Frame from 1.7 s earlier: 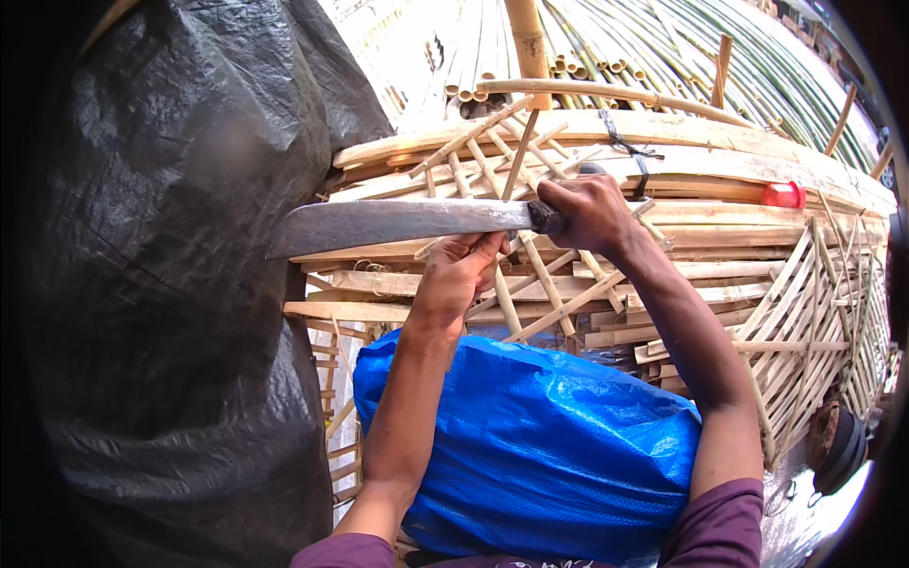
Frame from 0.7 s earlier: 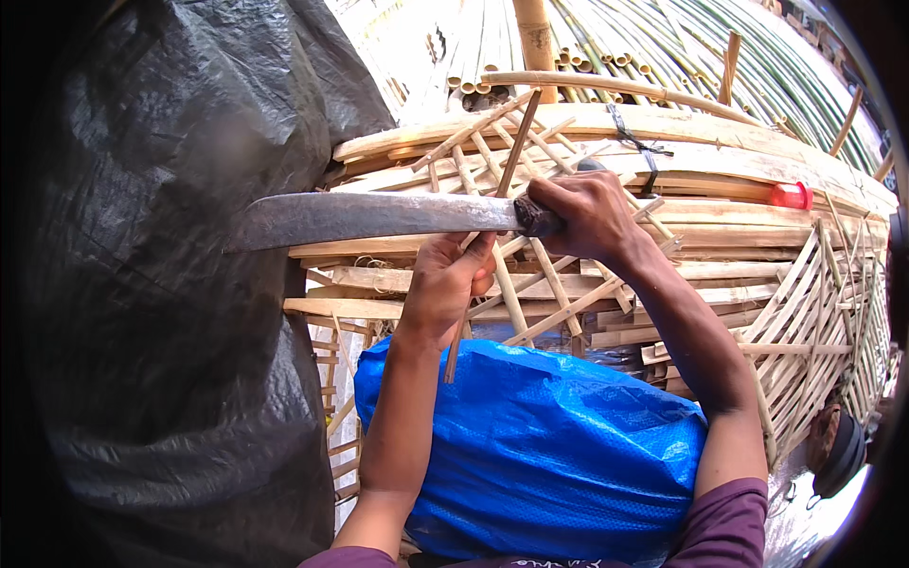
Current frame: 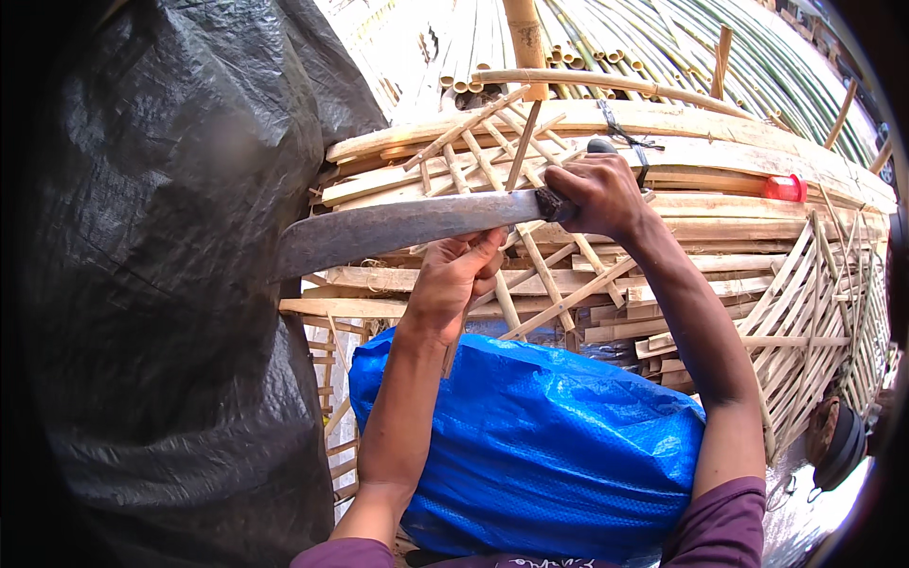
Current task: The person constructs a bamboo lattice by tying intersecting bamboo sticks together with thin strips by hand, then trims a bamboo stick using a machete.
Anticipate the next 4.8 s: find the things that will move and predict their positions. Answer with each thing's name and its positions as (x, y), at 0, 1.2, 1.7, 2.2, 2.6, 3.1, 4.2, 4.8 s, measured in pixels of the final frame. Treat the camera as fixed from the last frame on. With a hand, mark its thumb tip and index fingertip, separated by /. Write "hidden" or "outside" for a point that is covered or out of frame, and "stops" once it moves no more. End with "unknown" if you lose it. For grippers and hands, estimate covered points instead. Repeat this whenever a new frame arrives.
machete with dark handle: (440, 217) (642, 104) (498, 87) (400, 224) (419, 220) (434, 216) (571, 81) (393, 199)
thin bamboo stick: (494, 236) (444, 221) (429, 216) (451, 243) (460, 241) (466, 238) (436, 224) (448, 232)
left hand: (500, 231)/(509, 232) (449, 209)/(451, 181) (439, 214)/(442, 177) (465, 223)/(461, 182) (473, 227)/(475, 189) (480, 225)/(490, 201) (447, 227)/(447, 182) (462, 219)/(468, 191)
right hand: (555, 196)/(558, 187) (656, 163)/(662, 160) (566, 163)/(573, 155) (537, 211)/(532, 198) (540, 202)/(541, 192) (559, 194)/(563, 190) (638, 151)/(641, 148) (535, 196)/(540, 192)

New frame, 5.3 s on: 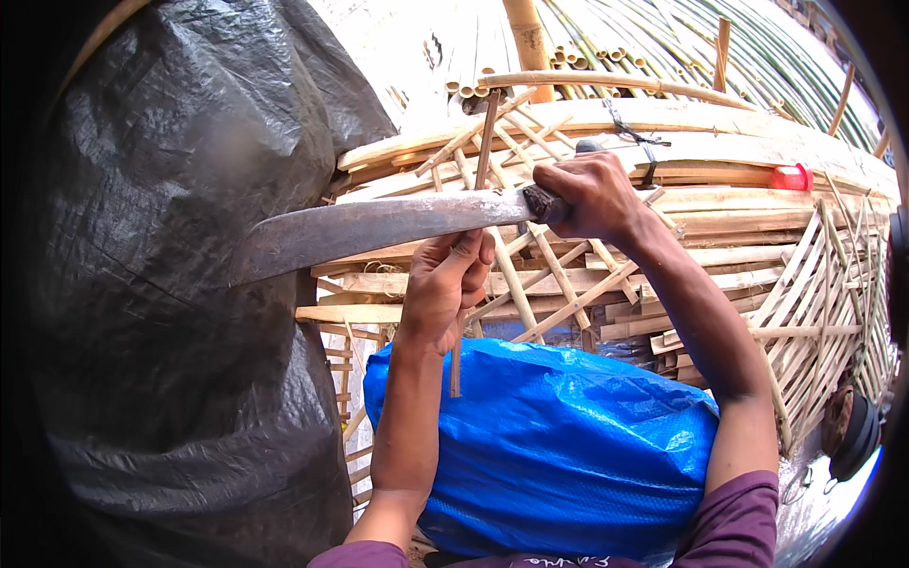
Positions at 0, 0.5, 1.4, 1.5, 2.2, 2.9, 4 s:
machete with dark handle: (419, 217) (439, 217) (409, 233) (407, 235) (418, 218) (579, 60) (416, 217)
thin bamboo stick: (467, 239) (482, 240) (468, 247) (467, 249) (464, 240) (450, 231) (472, 242)
left hand: (475, 221)/(491, 221) (490, 228)/(505, 222) (479, 227)/(486, 196) (479, 225)/(486, 195) (470, 230)/(487, 235) (457, 235)/(459, 192) (476, 239)/(491, 222)
right hand: (553, 201)/(555, 191) (568, 191)/(573, 185) (538, 209)/(541, 199) (537, 211)/(539, 202) (546, 192)/(544, 184) (635, 126)/(639, 127) (550, 200)/(549, 188)

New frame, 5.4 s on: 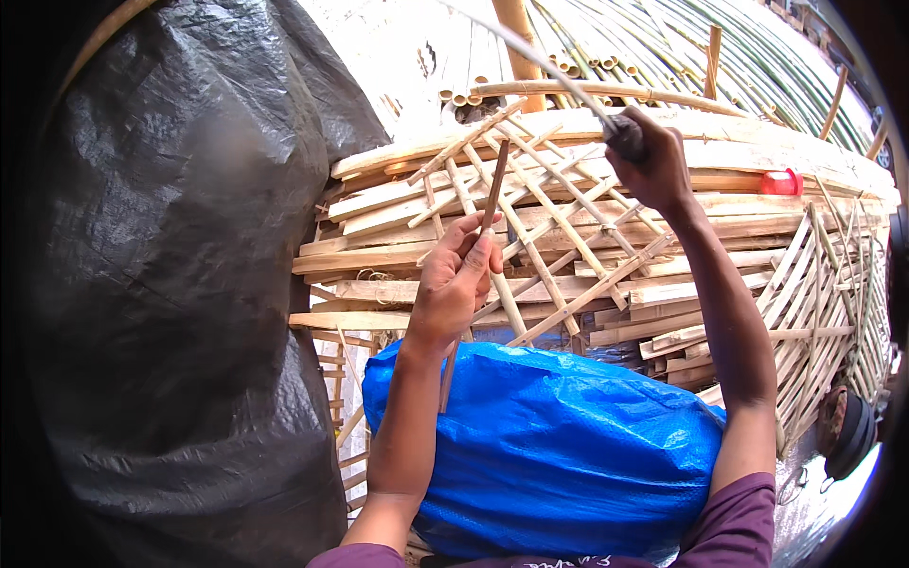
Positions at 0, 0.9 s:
machete with dark handle: (551, 70) (513, 341)
thin bamboo stick: (473, 263) (540, 370)
left hand: (488, 237)/(499, 211) (557, 357)/(566, 329)
right hand: (608, 139)/(614, 130) (629, 344)/(628, 325)

